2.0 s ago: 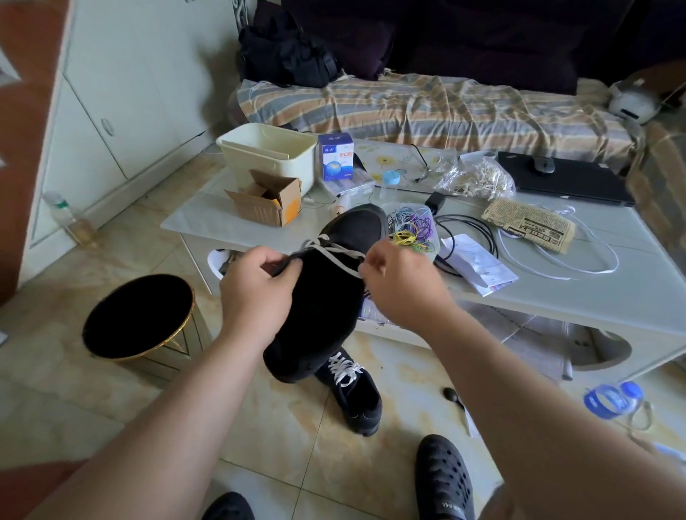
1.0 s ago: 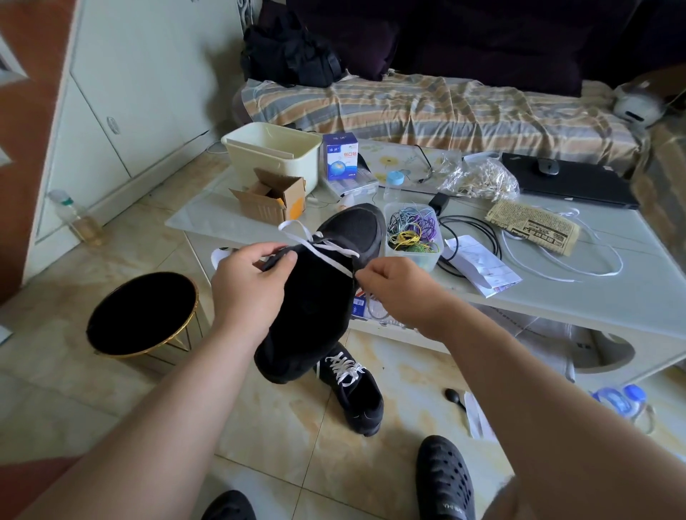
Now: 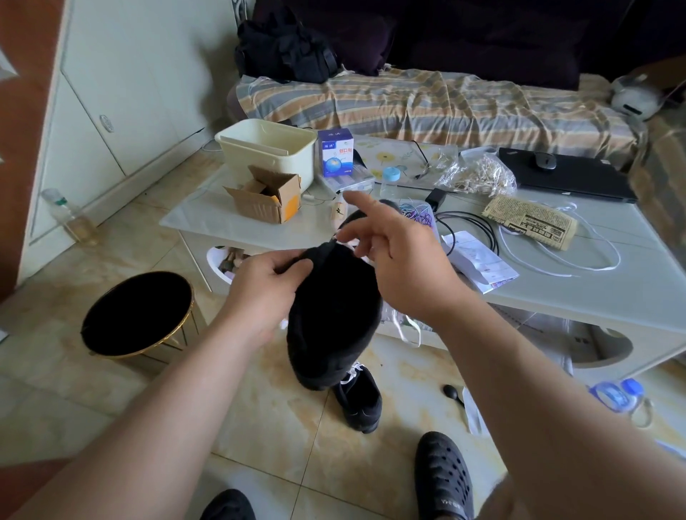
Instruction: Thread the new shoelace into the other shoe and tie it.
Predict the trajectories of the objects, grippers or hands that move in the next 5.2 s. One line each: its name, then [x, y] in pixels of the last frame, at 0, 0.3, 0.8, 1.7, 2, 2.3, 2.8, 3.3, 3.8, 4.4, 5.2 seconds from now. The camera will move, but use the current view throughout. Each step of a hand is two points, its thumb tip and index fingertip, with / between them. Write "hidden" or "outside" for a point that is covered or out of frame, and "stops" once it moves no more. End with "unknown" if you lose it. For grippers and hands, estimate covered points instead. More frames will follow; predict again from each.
black sneaker: [334, 300] [345, 313] [348, 325] [363, 315] [363, 310] [368, 305] [361, 310] [366, 261] [373, 289] [389, 292] [369, 331]
white shoelace: [399, 319] [396, 335] [365, 267] [358, 254] [361, 256] [364, 241] [359, 267] [345, 237] [345, 255] [329, 258] [357, 276]
left hand: [308, 262]/[322, 252] [333, 256]/[346, 235] [333, 266]/[341, 267] [338, 263]/[345, 259] [344, 270]/[349, 264] [349, 282]/[355, 263] [338, 285]/[328, 248] [302, 244]/[303, 241] [341, 278]/[325, 310] [227, 220]/[232, 237] [353, 276]/[366, 267]
right hand: [386, 237]/[348, 195] [359, 252]/[362, 195] [354, 277]/[345, 254] [366, 257]/[364, 266] [364, 264]/[367, 273] [358, 263]/[366, 263] [362, 274]/[353, 253] [407, 241]/[417, 254] [407, 239]/[403, 240] [420, 244]/[415, 246] [381, 272]/[372, 288]

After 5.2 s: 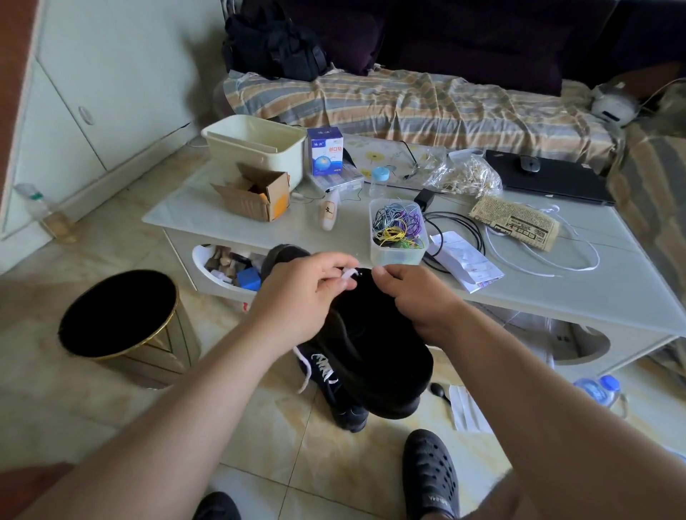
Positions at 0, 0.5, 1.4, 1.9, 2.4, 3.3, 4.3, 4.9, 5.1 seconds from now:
black sneaker: [359, 330] [344, 320] [338, 295] [341, 299] [344, 305] [345, 312] [347, 276] [317, 251] [305, 251]
white shoelace: [347, 276] [360, 259] [330, 247] [333, 241] [327, 264] [328, 267] [349, 231] [316, 220] [307, 216]
left hand: [343, 276]/[356, 266] [346, 256]/[351, 256] [341, 250]/[339, 259] [354, 252]/[345, 258] [341, 251]/[332, 260] [352, 257]/[342, 256] [304, 279]/[299, 282] [267, 239]/[255, 256] [252, 235]/[242, 252]
right hand: [371, 271]/[362, 287] [376, 279]/[356, 276] [372, 255]/[352, 258] [371, 256]/[345, 256] [360, 256]/[352, 265] [358, 253]/[356, 259] [403, 228]/[389, 238] [375, 252]/[363, 258] [383, 244]/[377, 251]

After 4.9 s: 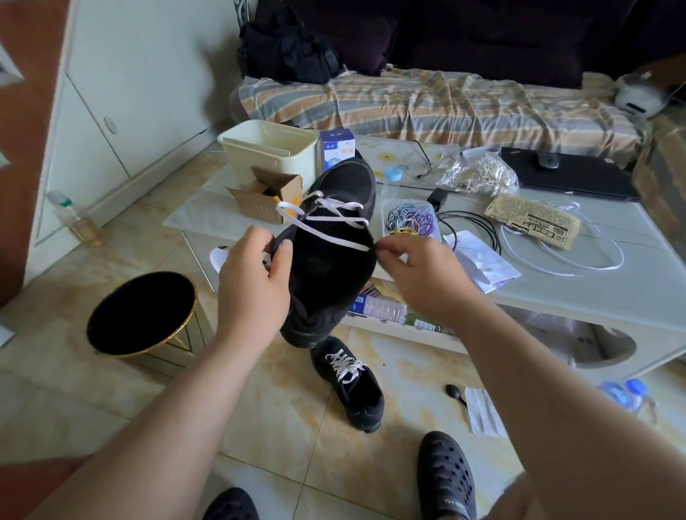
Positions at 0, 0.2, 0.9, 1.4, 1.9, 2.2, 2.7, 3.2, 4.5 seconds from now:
black sneaker: [328, 252] [316, 252] [325, 271] [345, 291] [361, 308] [347, 289] [334, 278] [347, 250] [345, 245]
white shoelace: [327, 222] [319, 218] [337, 233] [352, 244] [351, 244] [350, 244] [341, 231] [354, 206] [347, 200]
left hand: [280, 241]/[268, 257] [265, 237]/[256, 254] [290, 246]/[281, 251] [313, 272]/[336, 270] [335, 281]/[347, 250] [295, 278]/[319, 269] [286, 273]/[311, 258] [301, 268]/[324, 251] [296, 256]/[314, 245]
right hand: [386, 252]/[374, 259] [394, 244]/[388, 252] [386, 248]/[360, 202] [356, 290]/[360, 280] [341, 265]/[343, 259] [401, 259]/[370, 222] [354, 261]/[356, 221] [372, 244]/[388, 235] [365, 242]/[359, 227]

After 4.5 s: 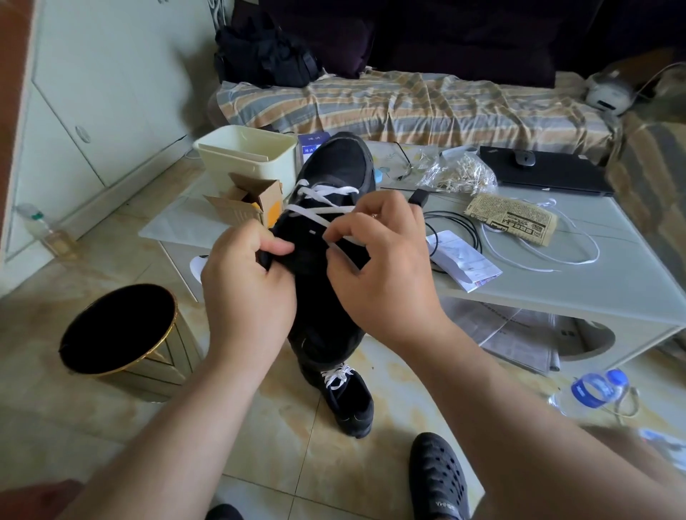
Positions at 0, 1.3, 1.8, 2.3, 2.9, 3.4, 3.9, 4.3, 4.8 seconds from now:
black sneaker: [319, 252] [320, 272] [323, 268] [319, 284] [300, 278] [322, 309] [324, 292] [322, 271] [333, 232]
white shoelace: [319, 206] [323, 220] [324, 216] [327, 237] [306, 234] [337, 260] [333, 242] [331, 221] [338, 194]
left hand: [270, 265]/[287, 253] [276, 276]/[291, 265] [277, 278]/[293, 265] [264, 280]/[289, 265] [238, 276]/[262, 259] [288, 280]/[297, 272] [291, 272]/[298, 262] [277, 266]/[292, 253] [269, 262]/[291, 248]
right hand: [340, 248]/[333, 233] [338, 252]/[339, 249] [339, 251]/[335, 244] [338, 316]/[358, 310] [388, 217]/[375, 241] [358, 235]/[343, 242] [346, 266]/[352, 264] [346, 259]/[343, 260] [350, 233]/[344, 228]

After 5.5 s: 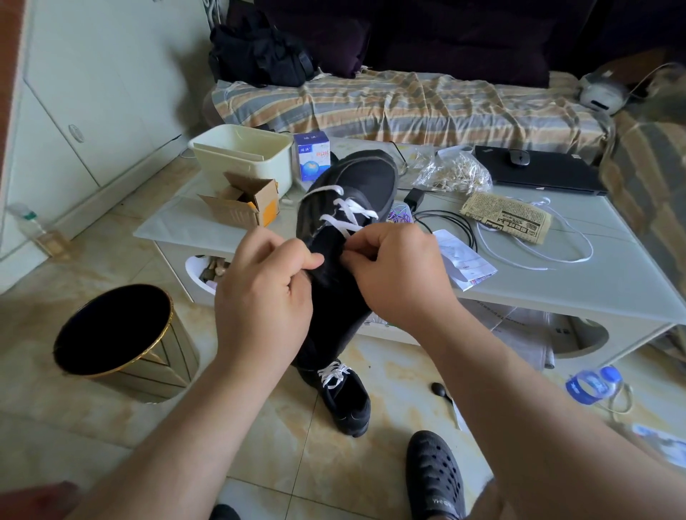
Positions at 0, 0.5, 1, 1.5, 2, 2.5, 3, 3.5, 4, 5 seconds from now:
black sneaker: [334, 257] [331, 255] [335, 268] [337, 272] [336, 274] [318, 327] [331, 319] [326, 322] [352, 329] [349, 273]
white shoelace: [345, 212] [339, 208] [341, 219] [341, 223] [339, 223] [344, 268] [322, 276] hidden hidden [334, 233]
left hand: [280, 272]/[308, 262] [277, 270]/[301, 257] [298, 272]/[317, 271] [292, 281]/[316, 271] [295, 283]/[316, 272] [295, 291]/[309, 277] [310, 276]/[307, 264] [317, 271]/[309, 269] [321, 290]/[328, 252] [269, 252]/[280, 261]
right hand: [347, 252]/[341, 250] [335, 247]/[344, 238] [331, 256]/[329, 251] [344, 255]/[348, 248] [331, 256]/[333, 244] [391, 182]/[392, 178] [337, 274]/[319, 271] [329, 262]/[336, 252] [313, 272]/[328, 245] [391, 237]/[397, 230]

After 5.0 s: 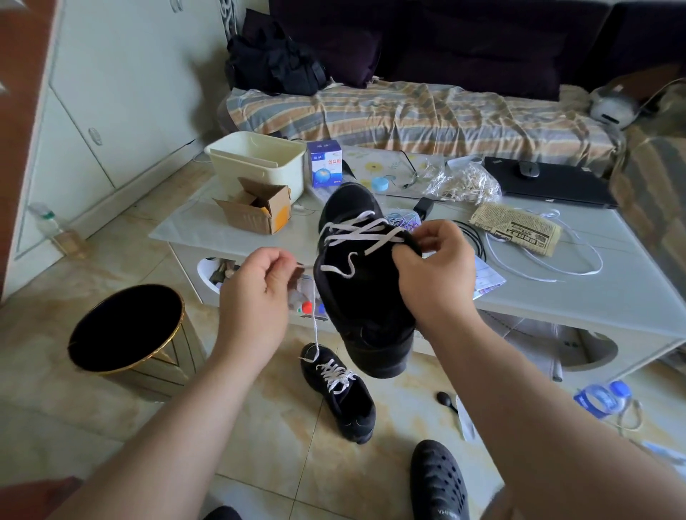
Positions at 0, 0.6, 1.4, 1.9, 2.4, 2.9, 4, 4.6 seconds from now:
black sneaker: [362, 279] [351, 275] [355, 353] [365, 359] [399, 352] [383, 338] [344, 288] [354, 320]
white shoelace: [348, 240] [338, 238] [322, 308] [326, 315] [353, 308] [355, 303] [344, 279] [352, 278]
left hand: [285, 257]/[295, 265] [282, 274]/[313, 309] [323, 270]/[339, 251] [315, 265]/[333, 271] [193, 255]/[207, 252] [181, 226]/[214, 241] [334, 305]/[328, 313] [329, 223]/[336, 254]
right hand: [404, 245]/[410, 239] [385, 246]/[382, 232] [330, 293]/[328, 283] [344, 298]/[348, 297] [386, 303]/[388, 304] [389, 291]/[394, 290] [368, 264]/[362, 257] [380, 264]/[368, 274]

